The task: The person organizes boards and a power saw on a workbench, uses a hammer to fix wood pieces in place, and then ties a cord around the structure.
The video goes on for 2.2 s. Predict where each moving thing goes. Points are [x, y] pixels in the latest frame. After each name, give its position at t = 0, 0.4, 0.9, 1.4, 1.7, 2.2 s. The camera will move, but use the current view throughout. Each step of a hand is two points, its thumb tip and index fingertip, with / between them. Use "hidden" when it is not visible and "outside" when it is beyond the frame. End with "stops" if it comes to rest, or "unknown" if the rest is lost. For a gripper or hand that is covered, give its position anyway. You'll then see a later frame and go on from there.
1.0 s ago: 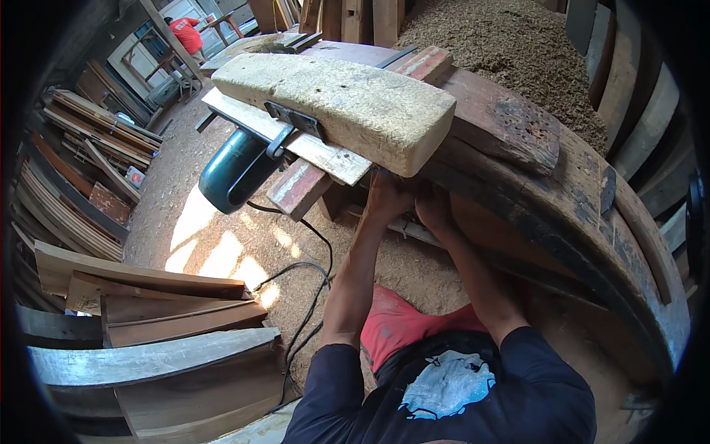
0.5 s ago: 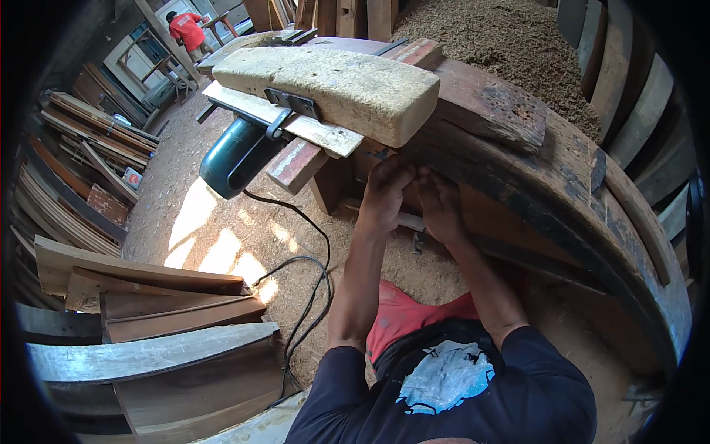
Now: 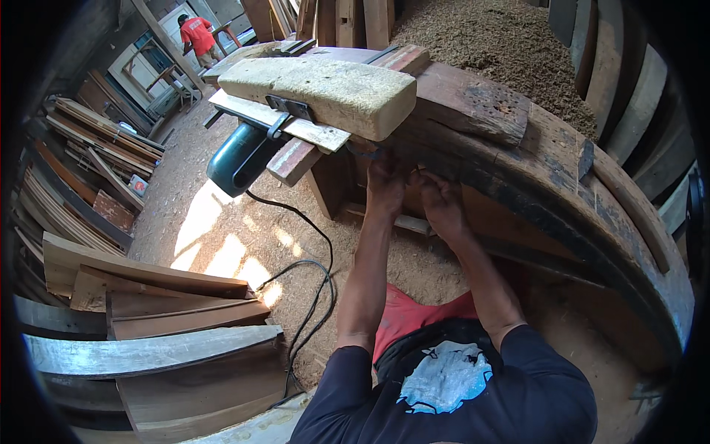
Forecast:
dark tying cord: [375, 154] [374, 155] [372, 155] [377, 155] [378, 161] [383, 169]
left hand: [409, 161]/[408, 150] [405, 156]/[407, 152] [403, 160]/[403, 154] [402, 160]/[402, 162] [406, 177]/[401, 176] [405, 185]/[397, 181]
right hand: [424, 184]/[411, 185] [422, 176]/[414, 184] [412, 170]/[407, 170] [414, 182]/[406, 184] [409, 176]/[407, 166] [416, 172]/[411, 168]

